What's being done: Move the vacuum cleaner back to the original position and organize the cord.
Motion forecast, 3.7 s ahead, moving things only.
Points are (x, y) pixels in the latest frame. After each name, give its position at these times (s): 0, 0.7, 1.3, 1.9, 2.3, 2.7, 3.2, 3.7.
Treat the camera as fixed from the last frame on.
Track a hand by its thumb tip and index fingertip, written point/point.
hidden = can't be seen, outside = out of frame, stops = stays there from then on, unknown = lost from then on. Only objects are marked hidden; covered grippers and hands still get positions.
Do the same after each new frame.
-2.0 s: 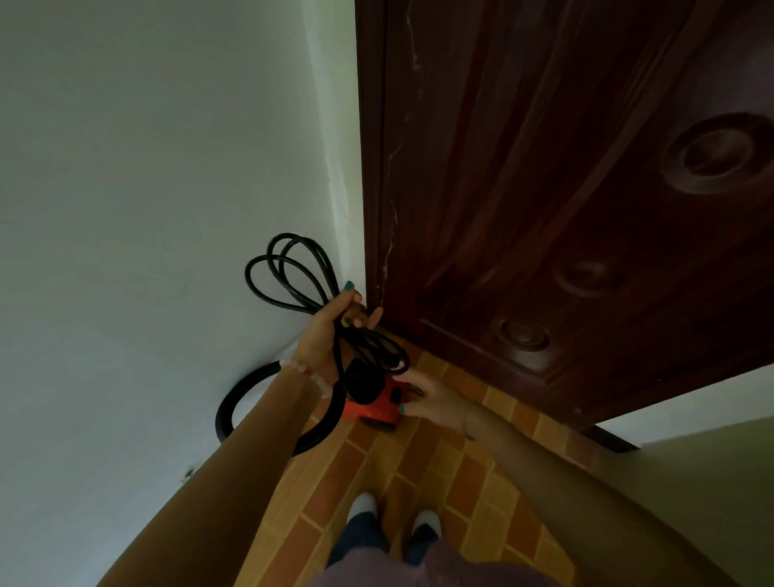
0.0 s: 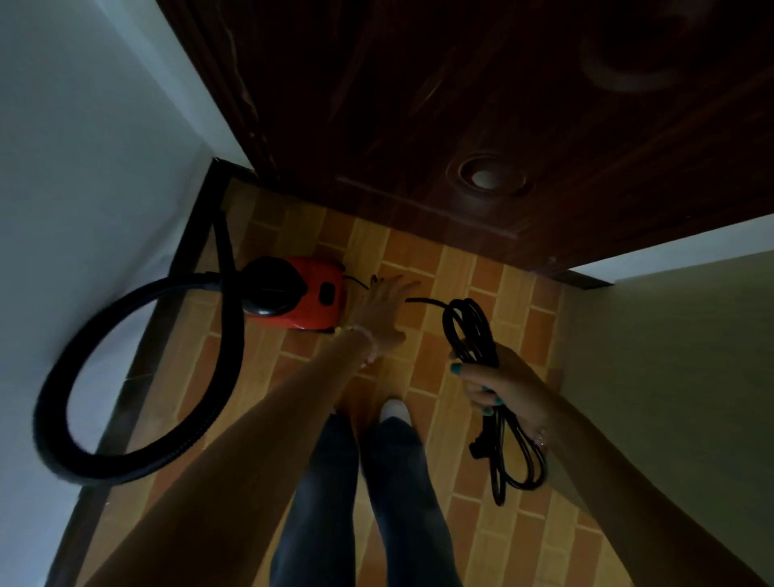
coiled black power cord: (491, 390) (428, 320) (426, 325) (382, 324) (371, 322) (368, 322) (374, 322) (379, 324)
left hand: (398, 332)/(405, 283) (402, 348)/(421, 325) (382, 357)/(379, 350) (354, 346)/(356, 334) (355, 346)/(347, 334) (338, 356)/(333, 347) (317, 356)/(318, 347) (316, 360)/(318, 349)
right hand: (450, 366)/(454, 365) (405, 304)/(411, 308) (404, 300)/(406, 309) (369, 306)/(369, 309) (358, 303)/(373, 308) (365, 324)/(371, 319) (371, 330)/(375, 321) (381, 337)/(388, 327)

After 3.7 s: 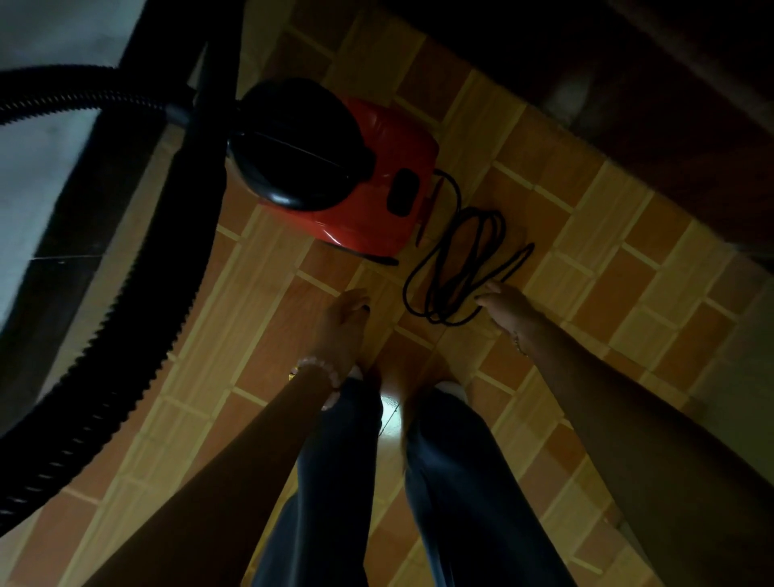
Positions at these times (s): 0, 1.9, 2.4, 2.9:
coiled black power cord: (463, 269) (464, 268) (444, 263) (424, 258)
left hand: (357, 311)/(364, 292) (365, 289)/(370, 283) unknown
right hand: (476, 296)/(485, 280) (512, 297)/(541, 298) unknown

